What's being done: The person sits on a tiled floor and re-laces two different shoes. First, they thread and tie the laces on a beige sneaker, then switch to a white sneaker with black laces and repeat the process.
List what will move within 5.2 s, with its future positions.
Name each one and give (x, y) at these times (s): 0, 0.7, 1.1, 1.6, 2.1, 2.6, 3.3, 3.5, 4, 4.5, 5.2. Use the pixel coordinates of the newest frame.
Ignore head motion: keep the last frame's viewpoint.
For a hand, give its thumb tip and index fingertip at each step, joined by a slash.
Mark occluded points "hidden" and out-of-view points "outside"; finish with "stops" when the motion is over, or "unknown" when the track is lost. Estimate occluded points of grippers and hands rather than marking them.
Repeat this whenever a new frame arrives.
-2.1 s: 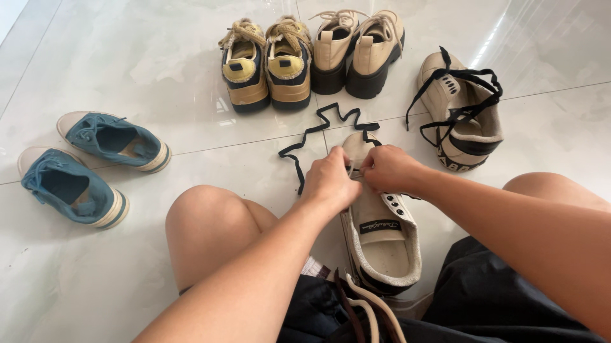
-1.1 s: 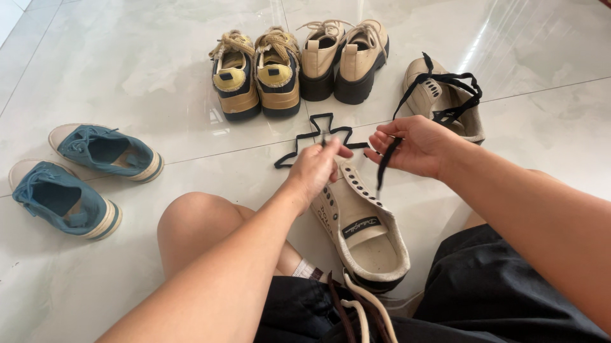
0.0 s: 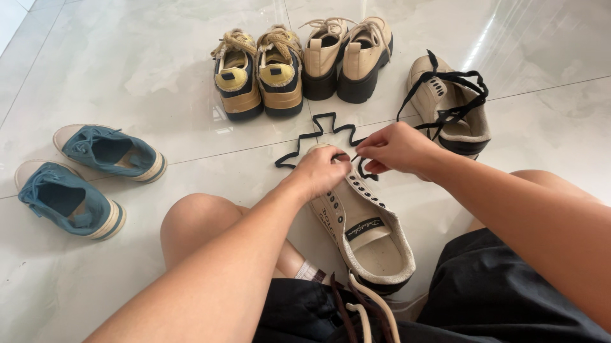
black shoelace: (334, 131) (335, 131) (334, 131) (334, 129) (335, 129) (334, 130) (343, 130) (347, 130) (327, 129) (339, 132) (338, 132)
left hand: (346, 165)/(345, 160) (342, 169)/(342, 167) (337, 171)/(347, 170) (339, 173)/(345, 170) (338, 175)/(349, 168) (346, 175)/(342, 171) (356, 162)/(349, 173) (348, 168)/(346, 168) (346, 174)/(335, 170) (344, 151)/(342, 160) (340, 149)/(343, 156)
right hand: (360, 151)/(359, 153) (362, 166)/(359, 169) (360, 170)/(357, 171) (368, 163)/(361, 164) (365, 164)/(360, 164) (356, 169)/(357, 170) (363, 190)/(368, 152) (368, 179)/(376, 159) (356, 177)/(366, 156) (353, 179)/(349, 147) (361, 141)/(352, 148)

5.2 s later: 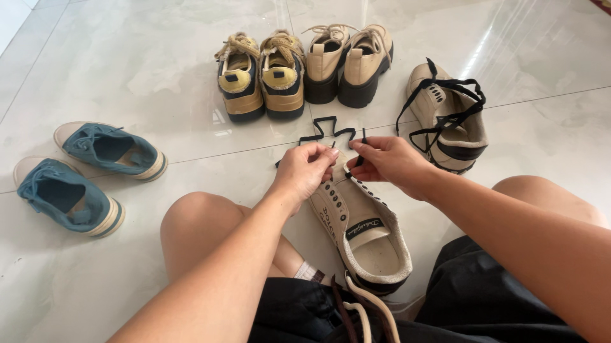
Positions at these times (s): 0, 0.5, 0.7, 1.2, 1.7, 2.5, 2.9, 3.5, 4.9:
off-white sneaker with black heel: (360, 217) (360, 217) (360, 217) (360, 217) (353, 216) (355, 219) (354, 207) (407, 181) (380, 174)
black shoelace: (335, 133) (333, 135) (333, 135) (333, 137) (332, 146) (326, 147) (331, 142) (302, 113) (317, 128)
left hand: (337, 150)/(339, 157) (348, 160)/(352, 160) (340, 153)/(341, 153) (341, 158)/(339, 161) (324, 141)/(333, 148) (308, 140)/(314, 143) (319, 118)/(325, 126) (182, 7)/(187, 20) (321, 77)/(306, 103)
right hand: (357, 143)/(348, 150) (349, 146)/(341, 165) (347, 148)/(339, 163) (350, 145)/(343, 153) (349, 216)/(357, 188) (352, 208)/(360, 196) (338, 190)/(344, 173) (396, 169)/(402, 146) (377, 159)/(387, 139)

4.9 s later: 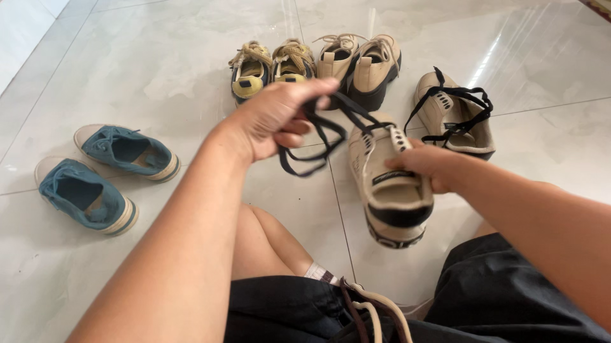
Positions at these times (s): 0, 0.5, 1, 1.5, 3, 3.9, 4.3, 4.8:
off-white sneaker with black heel: (390, 176) (374, 196) (372, 200) (356, 207) (356, 208) (350, 206) (350, 204) (359, 206)
black shoelace: (329, 129) (323, 156) (351, 204) (331, 190) (356, 163) (365, 159) (364, 158) (370, 160)
left hand: (335, 80)/(319, 105) (319, 103)/(313, 129) (389, 173)/(373, 178) (364, 156)/(346, 173) (337, 145)/(334, 162) (353, 170)/(351, 172) (355, 166)/(356, 169) (362, 181)/(357, 163)
right hand: (386, 162)/(396, 142) (368, 184)/(381, 154) (368, 174)/(367, 171) (345, 189)/(366, 143) (366, 187)/(369, 173) (373, 175)/(362, 170) (372, 174)/(360, 171) (377, 168)/(375, 170)

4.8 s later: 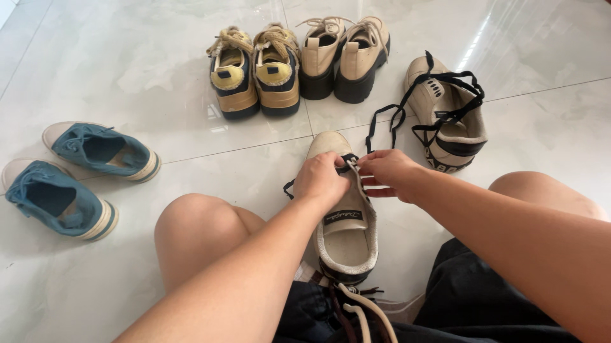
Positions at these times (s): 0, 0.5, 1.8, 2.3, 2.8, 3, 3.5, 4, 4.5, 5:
off-white sneaker with black heel: (344, 207) (329, 207) (337, 210) stops
black shoelace: (353, 158) (355, 162) (358, 166) (353, 166) (357, 166) (357, 167) (354, 165) (361, 169) (375, 159) (371, 156)
left hand: (345, 181)/(340, 163) (312, 182)/(290, 166) (310, 184)/(304, 183) (315, 185)/(308, 182) (308, 184)/(306, 206) (310, 183)/(307, 205) (313, 184)/(308, 198) (315, 189)/(304, 185) (310, 186)/(309, 179) (316, 187)/(312, 179)
right hand: (360, 166)/(358, 168) (414, 131)/(411, 142) (402, 178)/(403, 181) (363, 169)/(364, 121) (387, 171)/(391, 175) (389, 191)/(391, 193) (370, 164)/(354, 146) (360, 141)/(362, 140) (326, 179)/(327, 180) (325, 176)/(325, 176)

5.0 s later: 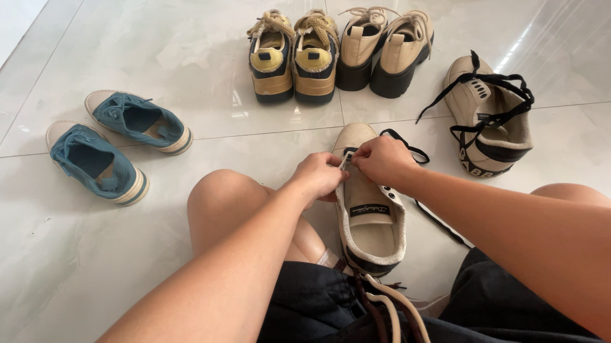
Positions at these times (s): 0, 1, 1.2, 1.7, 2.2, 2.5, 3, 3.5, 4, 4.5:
black shoelace: (407, 148) (344, 155) (343, 154) (370, 155) (357, 158) (362, 154) (362, 154) (361, 157) (356, 157) (370, 157)
left hand: (348, 173)/(344, 166) (200, 110)/(201, 114) (231, 89)/(229, 101) (327, 153)/(325, 171) (270, 120)/(253, 111) (341, 166)/(332, 164) (337, 157)/(330, 170) (327, 162)/(318, 179) (331, 132)/(332, 133) (366, 165)/(362, 160)
right hand: (357, 163)/(356, 164) (391, 174)/(403, 146) (386, 174)/(408, 147) (389, 173)/(412, 141) (390, 173)/(403, 152) (390, 173)/(400, 152) (384, 154)/(390, 147) (405, 162)/(409, 171) (371, 167)/(389, 161) (386, 168)/(379, 166)

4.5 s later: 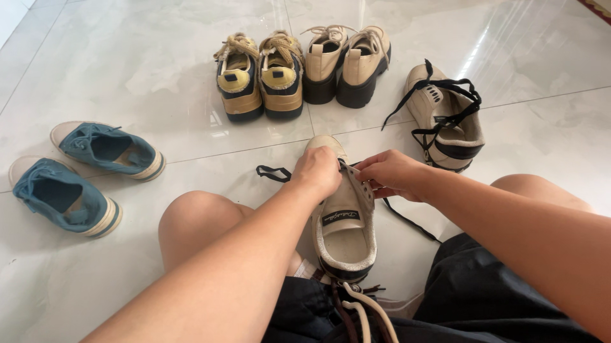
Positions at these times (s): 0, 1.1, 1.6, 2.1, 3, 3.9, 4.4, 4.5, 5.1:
black shoelace: (342, 166) (295, 174) (294, 176) (292, 177) (291, 175) (370, 162) (351, 167) (349, 166) (373, 173)
left hand: (339, 174)/(335, 169) (345, 169)/(340, 165) (345, 171)/(331, 158) (342, 170)/(340, 167) (348, 171)/(344, 168) (316, 177)/(310, 162) (329, 182)/(317, 184) (327, 181)/(317, 192) (318, 176)/(313, 187)
right hand: (358, 175)/(352, 174) (355, 172)/(349, 173) (353, 165)/(352, 171) (358, 170)/(351, 173) (359, 169)/(353, 171) (463, 85)/(446, 90) (360, 168)/(359, 162) (362, 171)/(362, 170) (386, 194)/(389, 187)

